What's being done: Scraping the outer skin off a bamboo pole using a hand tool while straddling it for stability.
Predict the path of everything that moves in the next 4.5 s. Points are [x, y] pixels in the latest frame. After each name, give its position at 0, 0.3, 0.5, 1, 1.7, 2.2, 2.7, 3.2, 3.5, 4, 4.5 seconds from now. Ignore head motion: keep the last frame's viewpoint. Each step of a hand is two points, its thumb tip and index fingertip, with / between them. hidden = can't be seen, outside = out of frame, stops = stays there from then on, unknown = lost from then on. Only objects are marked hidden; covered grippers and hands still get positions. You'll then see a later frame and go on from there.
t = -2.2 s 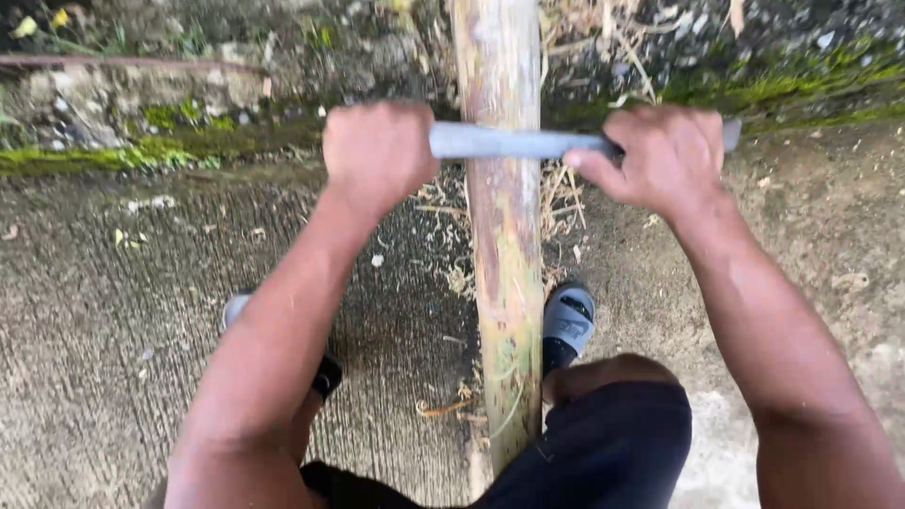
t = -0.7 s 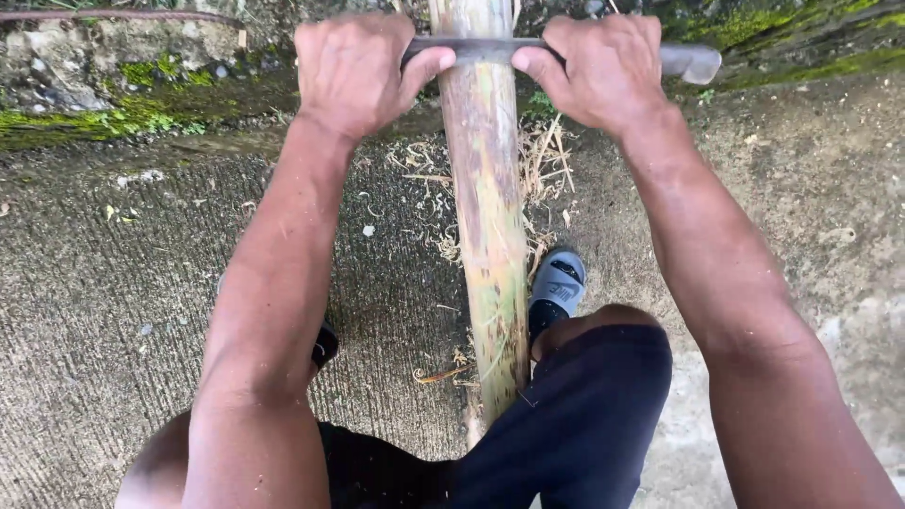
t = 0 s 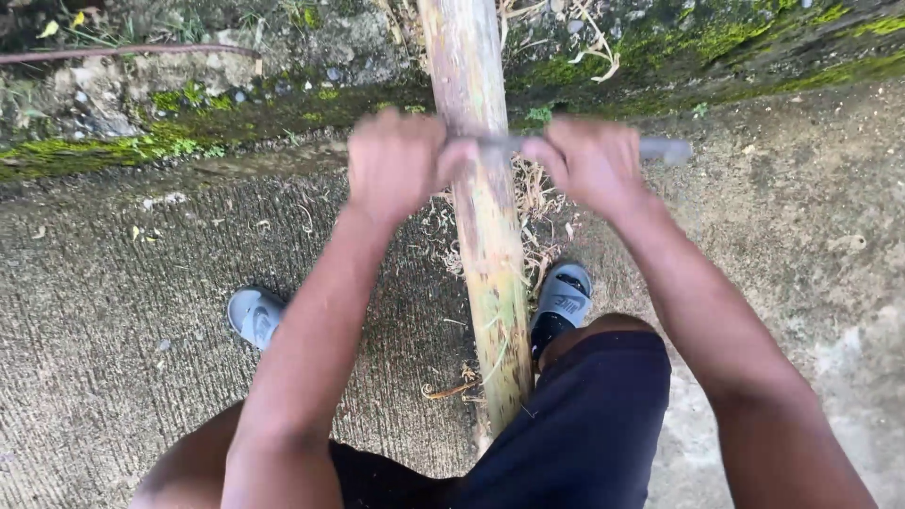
long metal scraping blade: [512, 144] outside [522, 56] [526, 159] [523, 32] [526, 28] [540, 197] [522, 48] outside [515, 22] [513, 87]
right hand: [528, 146]/[565, 158] [520, 19]/[551, 7] [521, 65]/[566, 69] [535, 167]/[578, 179] [535, 57]/[578, 70] [540, 84]/[590, 100] [544, 191]/[590, 203] [526, 67]/[580, 83] [528, 29]/[586, 47] [529, 43]/[576, 76] [534, 67]/[574, 103]

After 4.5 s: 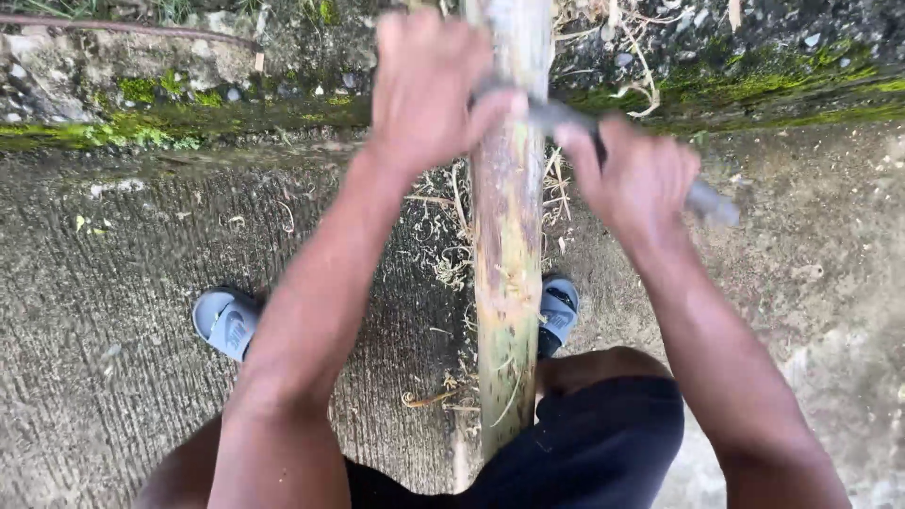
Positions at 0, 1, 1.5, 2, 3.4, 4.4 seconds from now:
long metal scraping blade: [552, 116] [553, 126] [556, 176] [557, 246] [542, 141] [556, 184]
right hand: [579, 100]/[613, 139] [558, 143]/[600, 164] [569, 172]/[606, 193] [560, 241]/[599, 258] [550, 161]/[589, 182] [563, 203]/[601, 213]

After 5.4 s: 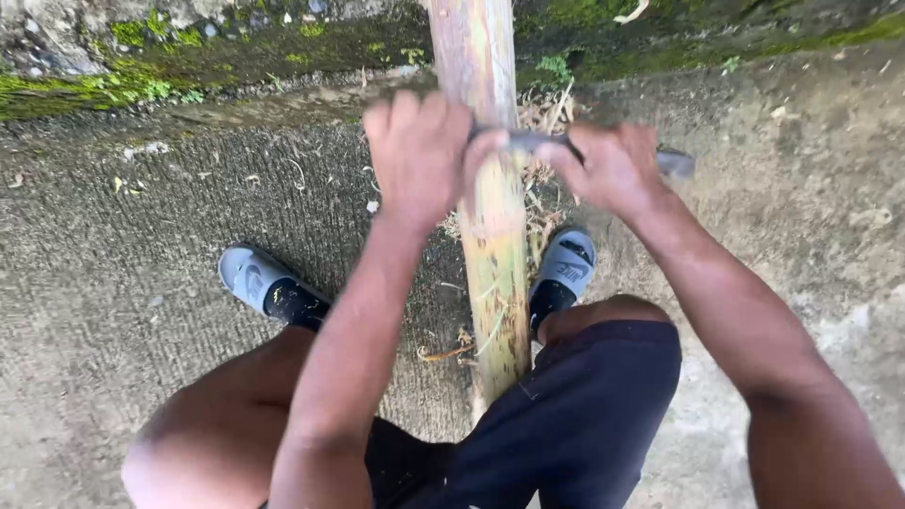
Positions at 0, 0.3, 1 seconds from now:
long metal scraping blade: [526, 141] [530, 181] [533, 179]
left hand: [509, 156]/[466, 153] [502, 191]/[468, 185] [494, 189]/[463, 184]
right hand: [544, 166]/[580, 178] [543, 204]/[584, 211] [539, 198]/[580, 203]

